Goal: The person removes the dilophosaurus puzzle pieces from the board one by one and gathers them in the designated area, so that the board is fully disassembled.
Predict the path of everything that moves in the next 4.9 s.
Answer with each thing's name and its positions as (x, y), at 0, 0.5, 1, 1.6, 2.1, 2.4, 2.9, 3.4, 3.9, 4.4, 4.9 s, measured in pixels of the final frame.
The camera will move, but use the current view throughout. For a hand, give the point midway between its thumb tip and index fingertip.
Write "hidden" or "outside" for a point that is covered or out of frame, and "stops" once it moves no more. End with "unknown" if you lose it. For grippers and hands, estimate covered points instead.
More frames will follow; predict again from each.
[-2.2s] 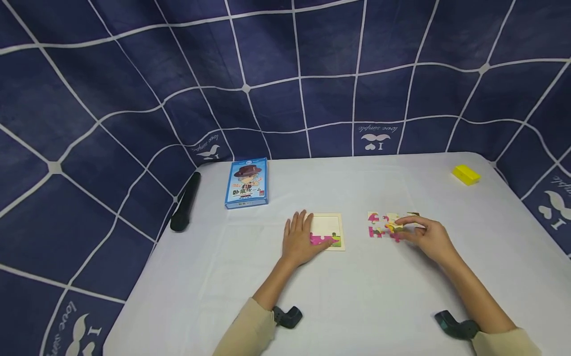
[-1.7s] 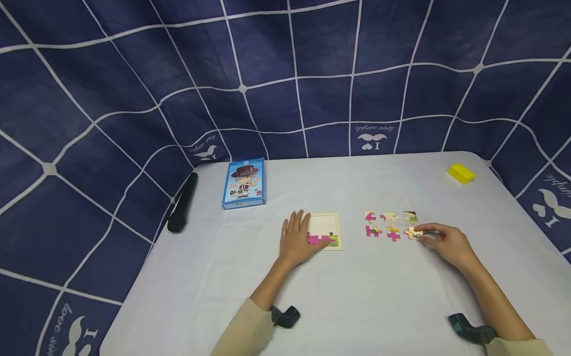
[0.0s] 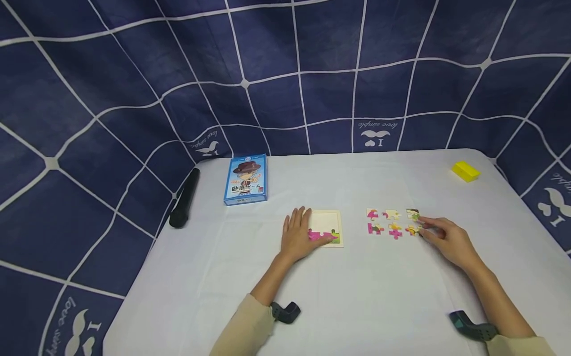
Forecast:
pink and green corner puzzle piece: (313, 235) (313, 235) (313, 235) (311, 237) (310, 235) (310, 235) (310, 235) (323, 235) (372, 243) (376, 246) (376, 246)
left hand: (317, 225) (294, 218) (300, 227) unknown
right hand: (421, 227) (367, 225) (314, 233) (308, 238) (308, 236) (308, 235) (309, 236) (324, 234) (374, 243) (378, 247) (377, 247)

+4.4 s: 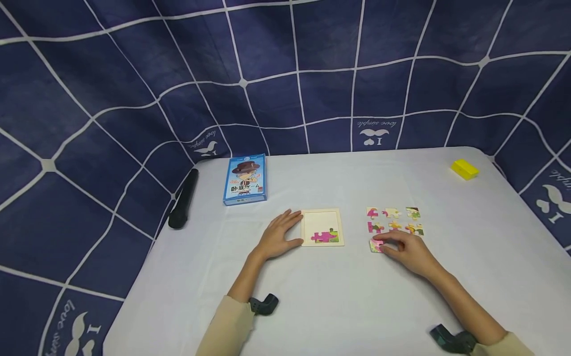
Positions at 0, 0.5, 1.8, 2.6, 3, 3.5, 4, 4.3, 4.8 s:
mostly pink puzzle piece: (321, 237) (321, 237) (321, 237) (323, 233) (358, 232) (397, 244) stops
right hand: (378, 246) (377, 246) (320, 240) (323, 237) (361, 236) (402, 249) (403, 252) (402, 251) (372, 245)

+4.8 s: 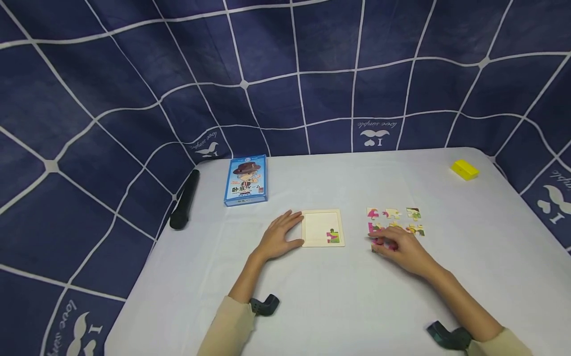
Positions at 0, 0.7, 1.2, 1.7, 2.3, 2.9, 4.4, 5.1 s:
green corner puzzle piece with pink tab: (334, 236) (334, 235) (334, 235) (334, 235) (333, 235) (333, 234) (336, 230) (412, 231)
right hand: (372, 245) (332, 238) (329, 241) (330, 238) (331, 239) (330, 238) (335, 231) (413, 233)

